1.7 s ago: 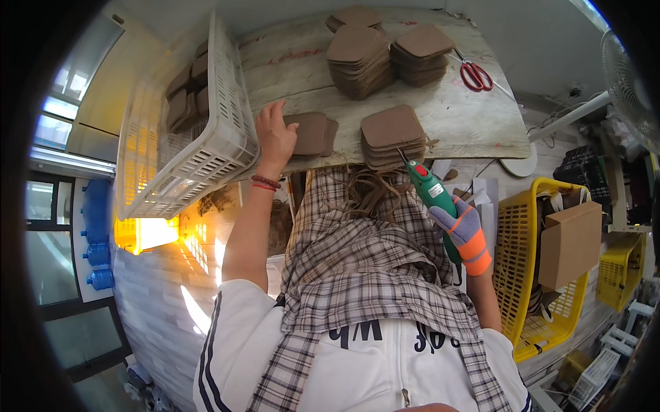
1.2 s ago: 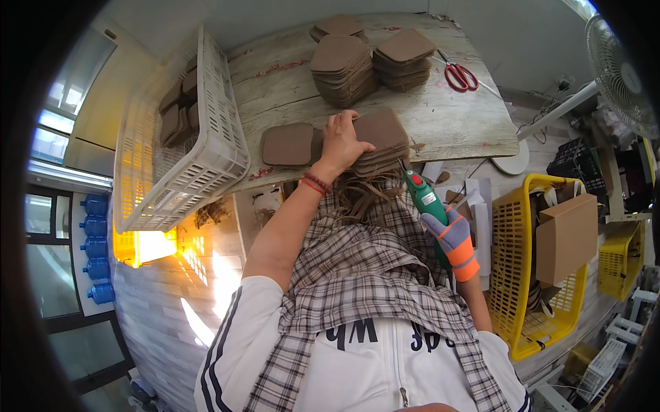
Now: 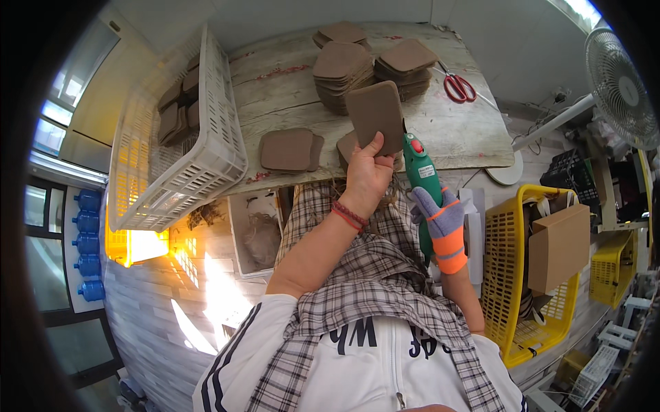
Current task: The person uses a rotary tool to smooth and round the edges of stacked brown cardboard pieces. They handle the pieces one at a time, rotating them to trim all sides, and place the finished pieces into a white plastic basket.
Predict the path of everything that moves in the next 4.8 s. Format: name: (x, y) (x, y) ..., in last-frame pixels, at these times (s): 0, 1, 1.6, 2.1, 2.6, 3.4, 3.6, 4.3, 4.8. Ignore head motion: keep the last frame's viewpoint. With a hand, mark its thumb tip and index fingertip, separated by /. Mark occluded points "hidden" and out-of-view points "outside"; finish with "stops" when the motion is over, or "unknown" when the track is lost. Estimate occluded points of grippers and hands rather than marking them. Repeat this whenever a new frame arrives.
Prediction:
green electric cutter: (424, 175) (439, 189) (425, 195) (417, 208) (411, 213) (393, 207) (404, 202) (422, 211) (421, 194)
brown rounded cardboard piece: (375, 118) (374, 145) (368, 177) (344, 174) (346, 184) (352, 213) (304, 162) (287, 147) (287, 147)
brown rounded cardboard piece: hidden hidden (369, 140) (369, 140) (369, 140) (369, 140) (369, 140) (373, 141) (359, 117)
left hand: (378, 133)/(372, 123) (363, 155)/(365, 138) (355, 181)/(361, 165) (337, 162)/(336, 153) (339, 169)/(341, 162) (353, 197)/(361, 183) (296, 149)/(296, 134) (358, 151)/(347, 129) (355, 129)/(348, 120)
right hand: (415, 190)/(420, 185) (436, 205)/(437, 201) (424, 212)/(426, 206) (418, 228)/(422, 221) (414, 232)/(417, 225) (396, 225)/(398, 215) (402, 219)/(406, 210) (418, 227)/(424, 224) (416, 210)/(420, 208)

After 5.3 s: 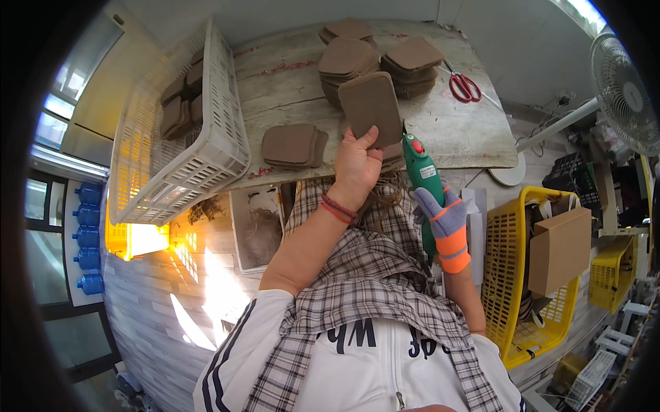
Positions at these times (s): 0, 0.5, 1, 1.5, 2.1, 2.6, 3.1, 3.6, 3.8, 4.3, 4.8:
green electric cutter: (425, 175) (440, 168) (438, 197) (425, 195) (416, 210) (409, 212) (402, 193) (427, 204) (430, 208) (426, 203) (422, 181)
brown rounded cardboard piece: (370, 109) (394, 141) (373, 150) (369, 177) (349, 178) (355, 195) (333, 177) (287, 145) stops
brown rounded cardboard piece: hidden (366, 124) (366, 124) (366, 124) (366, 124) (366, 124) (366, 124) (366, 124) (383, 122) (377, 125) (366, 109)
left hand: (374, 125)/(366, 111) (393, 156)/(392, 140) (358, 158)/(366, 141) (355, 181)/(365, 165) (341, 165)/(341, 156) (355, 185)/(357, 176) (325, 162)/(327, 153) (355, 132)/(358, 116) (358, 137)/(355, 117) (356, 138)/(342, 116) (363, 124)/(352, 114)
right hand: (417, 191)/(422, 184) (435, 181)/(436, 182) (435, 215)/(438, 210) (422, 212)/(424, 207) (417, 229)/(422, 221) (409, 230)/(413, 220) (400, 209)/(404, 201) (426, 219)/(428, 218) (428, 223)/(430, 221) (424, 219)/(427, 216) (416, 196)/(420, 195)

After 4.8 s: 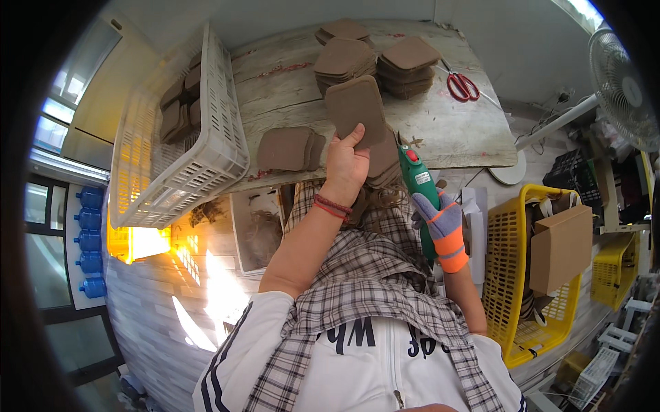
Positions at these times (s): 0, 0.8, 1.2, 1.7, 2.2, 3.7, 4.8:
green electric cutter: (421, 181) (430, 172) (434, 172) (427, 201) (419, 200) (390, 207) (422, 202)
brown rounded cardboard piece: (356, 111) (382, 139) (383, 149) (362, 165) (355, 183) (343, 207) (283, 145)
brown rounded cardboard piece: (382, 154) (382, 154) (382, 154) (382, 154) (382, 154) (382, 154) (364, 132)
left hand: (360, 125)/(350, 116) (387, 154)/(382, 138) (383, 162)/(379, 144) (352, 173)/(357, 149) (346, 184)/(352, 167) (343, 193)/(348, 166) (361, 143)/(349, 139)
right hand: (415, 196)/(418, 195) (423, 187)/(426, 188) (429, 187)/(430, 190) (426, 219)/(430, 211) (419, 219)/(421, 213) (393, 226)/(396, 215) (417, 217)/(422, 214)

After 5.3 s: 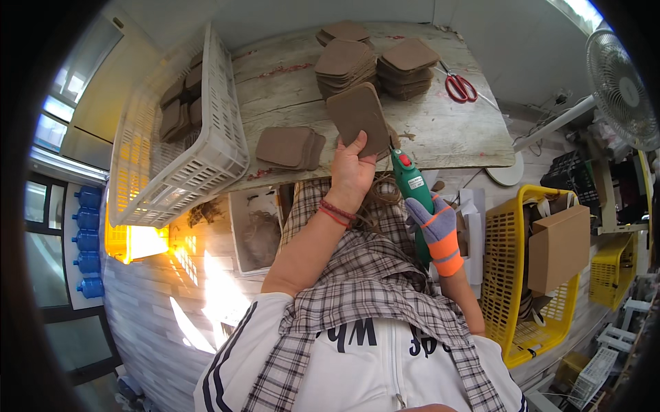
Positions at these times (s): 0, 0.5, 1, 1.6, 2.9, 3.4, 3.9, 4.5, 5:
green electric cutter: (414, 185) (428, 174) (436, 190) (418, 201) (404, 215) (391, 209) (415, 208) (421, 206) (423, 185)
brown rounded cardboard piece: (376, 138) (385, 144) (375, 149) (369, 180) (354, 196) (353, 214) (285, 144) stops
brown rounded cardboard piece: (366, 135) (366, 135) (366, 135) (366, 135) (366, 135) (366, 135) (366, 135) (369, 127) (365, 111)
right hand: (407, 201)/(413, 199) (420, 189)/(424, 188) (433, 207)/(435, 204) (416, 217)/(422, 210) (407, 232)/(409, 224) (395, 226)/(398, 217) (414, 225)/(417, 221) (418, 221)/(422, 219) (415, 201)/(420, 197)

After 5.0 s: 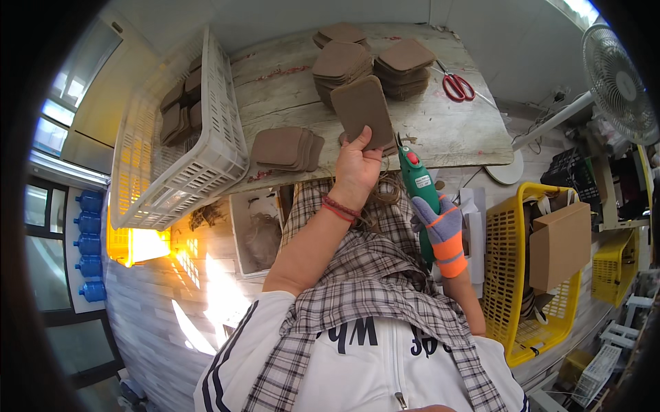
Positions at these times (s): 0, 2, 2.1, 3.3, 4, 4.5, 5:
green electric cutter: (421, 184) (417, 202) (417, 202) (385, 202) (422, 204) (424, 200) (417, 182)
brown rounded cardboard piece: (362, 112) (351, 178) (350, 177) (349, 210) (274, 143) stops
brown rounded cardboard piece: (371, 138) (371, 138) (371, 138) (371, 138) (371, 138) (373, 132) (358, 110)
left hand: (365, 128)/(358, 119) (340, 175)/(344, 164) (339, 173)/(341, 163) (352, 193)/(356, 181) (354, 148)/(353, 125) (358, 143)/(349, 136) (362, 128)/(358, 117)
right hand: (413, 200)/(418, 197) (416, 219)/(418, 215) (415, 220)/(418, 217) (389, 220)/(393, 210) (417, 220)/(422, 218) (420, 215)/(424, 213) (411, 199)/(417, 194)

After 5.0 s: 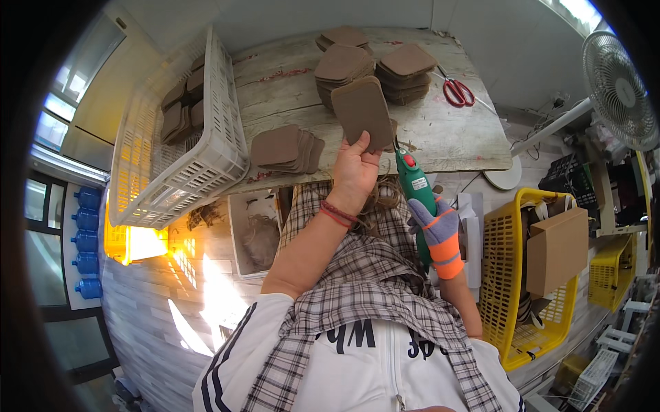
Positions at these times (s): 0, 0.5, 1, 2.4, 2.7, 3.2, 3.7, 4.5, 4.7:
green electric cutter: (417, 186) (431, 177) (439, 191) (410, 218) (405, 219) (397, 215) (404, 205) (425, 210) (421, 208)
brown rounded cardboard piece: (362, 114) (388, 140) (377, 152) (346, 187) (347, 195) (352, 210) (292, 154) (274, 144) (274, 144)
brown rounded cardboard piece: (363, 131) (363, 131) (363, 131) (363, 131) (363, 131) (363, 131) (363, 131) (377, 142) (378, 153)
left hand: (364, 132)/(359, 121) (388, 157)/(387, 145) (365, 162)/(368, 148) (340, 173)/(341, 166) (345, 181)/(345, 175) (353, 197)/(356, 190) (282, 142)/(284, 131) (357, 153)/(349, 134) (362, 156)/(346, 147)
right hand: (410, 203)/(416, 198) (422, 192)/(426, 191) (433, 208)/(437, 205) (411, 236)/(415, 228) (406, 237)/(409, 228) (399, 232)/(402, 224) (402, 221)/(406, 214) (423, 226)/(424, 226) (420, 222)/(423, 222)

